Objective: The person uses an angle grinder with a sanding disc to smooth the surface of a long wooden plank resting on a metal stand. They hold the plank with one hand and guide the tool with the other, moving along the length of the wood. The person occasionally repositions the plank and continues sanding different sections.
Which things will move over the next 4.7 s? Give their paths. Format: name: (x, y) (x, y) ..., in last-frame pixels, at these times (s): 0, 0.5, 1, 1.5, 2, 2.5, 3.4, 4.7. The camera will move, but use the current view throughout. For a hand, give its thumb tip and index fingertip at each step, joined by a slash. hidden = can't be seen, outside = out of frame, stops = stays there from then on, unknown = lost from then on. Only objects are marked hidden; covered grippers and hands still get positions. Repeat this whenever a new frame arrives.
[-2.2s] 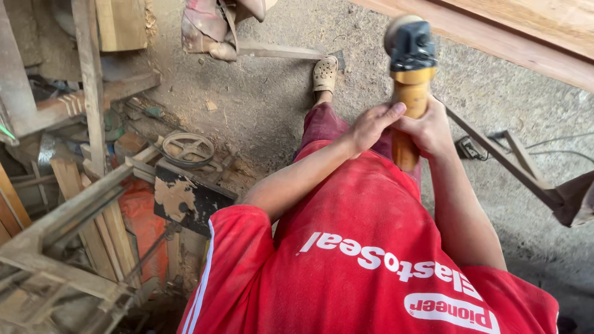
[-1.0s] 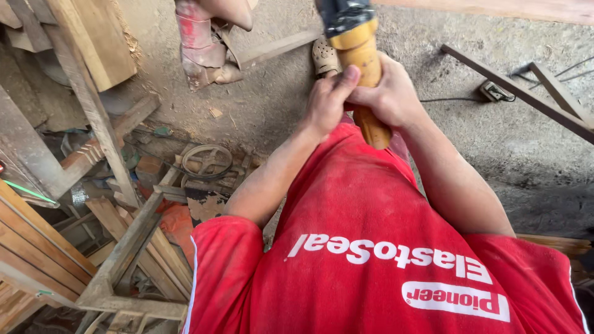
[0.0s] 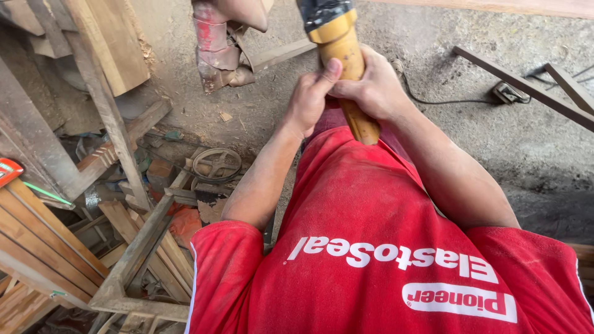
yellow and black angle grinder: (341, 51) (450, 59) (352, 41) (463, 60) (377, 51) (465, 52) (294, 77) (317, 67)
left hand: (332, 62)/(353, 72) (450, 71)/(432, 91) (345, 52)/(361, 60) (459, 63)/(449, 85) (371, 61)/(379, 61) (458, 64)/(458, 76) (287, 91)/(310, 87) (308, 81)/(330, 81)
right hand: (330, 86)/(336, 58) (432, 89)/(439, 65) (344, 77)/(353, 44) (446, 85)/(452, 64) (370, 84)/(377, 57) (447, 84)/(455, 60) (286, 115)/(288, 81) (306, 103)/(308, 74)

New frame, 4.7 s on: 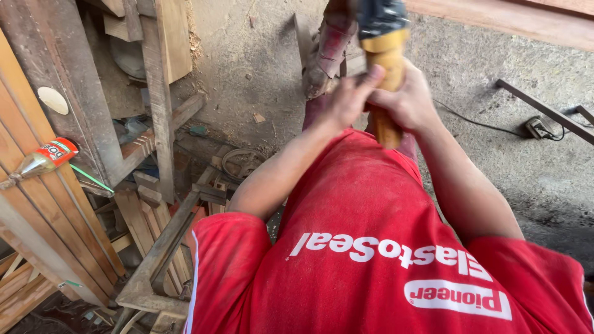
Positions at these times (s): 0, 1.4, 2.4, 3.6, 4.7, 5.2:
yellow and black angle grinder: (384, 58) (445, 57) (537, 88) (398, 38) (515, 79) (570, 93)
left hand: (376, 70)/(388, 76) (437, 66)/(432, 75) (534, 93)/(488, 110) (397, 46)/(399, 55) (509, 82)/(493, 99) (561, 98)/(517, 115)
right hand: (370, 93)/(374, 65) (433, 87)/(438, 61) (516, 102)/(521, 87) (388, 73)/(401, 51) (501, 97)/(508, 78) (554, 106)/(554, 93)

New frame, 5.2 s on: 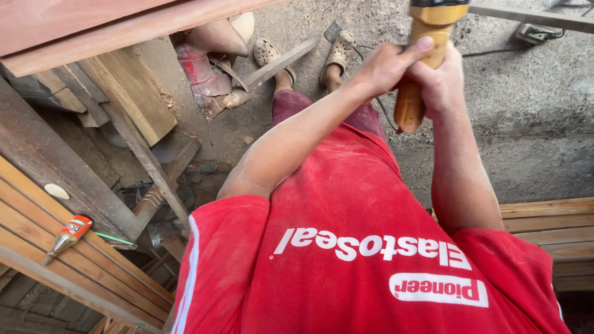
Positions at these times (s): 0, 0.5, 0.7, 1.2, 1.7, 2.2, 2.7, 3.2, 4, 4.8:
yellow and black angle grinder: (432, 35) (420, 39) (492, 24) (465, 38) (492, 38) (511, 40) (433, 52) (506, 49) (443, 58) (487, 47)
left hand: (422, 46)/(413, 72) (411, 46)/(409, 71) (486, 30)/(456, 59) outside outside outside outside (286, 4)/outside (285, 3)/outside (286, 0)/outside
right hand: (407, 63)/(412, 45) (405, 61)/(412, 41) (466, 45)/(471, 29) (447, 67)/(457, 43) (472, 64)/(477, 42) (490, 63)/(496, 44) (425, 80)/(433, 57) (482, 72)/(484, 54) (434, 86)/(442, 64) (472, 79)/(476, 55)

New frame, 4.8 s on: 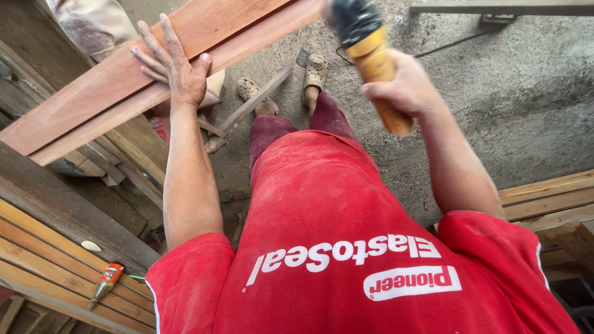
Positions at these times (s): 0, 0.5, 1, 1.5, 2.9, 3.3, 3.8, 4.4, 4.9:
yellow and black angle grinder: (371, 58) (470, 21) (299, 87) (371, 52) (178, 176) (234, 144) (227, 158) (152, 182) (150, 178)
left hand: (211, 61)/(164, 23) (211, 60)/(163, 21) (205, 51)/(168, 24) (229, 55)/(212, 50) (182, 190)/(205, 165) (234, 152)/(253, 126) (227, 172)/(246, 147) (156, 195)/(172, 173) (155, 190)/(175, 173)
right hand: (366, 91)/(370, 66) (445, 46)/(450, 23) (299, 114)/(304, 89) (361, 84)/(362, 68) (193, 198)/(187, 179) (240, 173)/(233, 152) (236, 184)/(225, 164) (168, 204)/(163, 180) (162, 200)/(158, 178)

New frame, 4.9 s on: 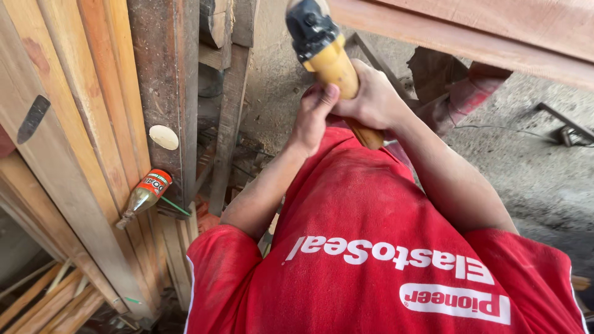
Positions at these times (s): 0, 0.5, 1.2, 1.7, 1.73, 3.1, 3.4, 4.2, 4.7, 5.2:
yellow and black angle grinder: (330, 68) (421, 86) (328, 46) (442, 76) (454, 77) (551, 98) (570, 115) (575, 142) (583, 151) (591, 155)
left hand: (332, 89)/(344, 87) (417, 98)/(418, 110) (327, 64)/(338, 60) (437, 89)/(434, 105) (449, 90)/(441, 106) (530, 67)/(516, 70) outside outside outside outside
right hand: (330, 107)/(339, 77) (406, 115)/(415, 90) (324, 84)/(334, 57) (427, 106)/(433, 81) (437, 107)/(443, 83) (528, 117)/(535, 99) (552, 128)/(556, 112) (567, 152)/(562, 140) (577, 159)/(568, 144) (583, 162)/(575, 152)

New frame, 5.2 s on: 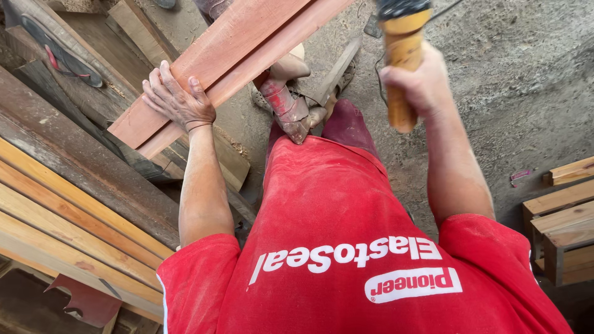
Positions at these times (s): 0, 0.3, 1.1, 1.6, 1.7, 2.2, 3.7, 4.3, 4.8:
yellow and black angle grinder: (403, 43) (399, 48) (430, 15) (296, 116) (281, 126) (244, 177) (256, 153) (227, 179) (255, 154)
left hand: (192, 76)/(162, 62) (191, 74)/(164, 60) (194, 74)/(167, 61) (225, 109)/(214, 110) (244, 128)/(237, 123) (245, 189)/(266, 167) (252, 169)/(279, 144) (228, 193)/(252, 169) (253, 163)/(278, 145)
right hand: (386, 72)/(395, 50) (380, 78)/(387, 55) (409, 53)/(416, 34) (303, 144)/(298, 121) (291, 154)/(282, 131) (257, 195)/(251, 177) (266, 174)/(264, 155) (241, 196)/(236, 180) (262, 177)/(256, 158)

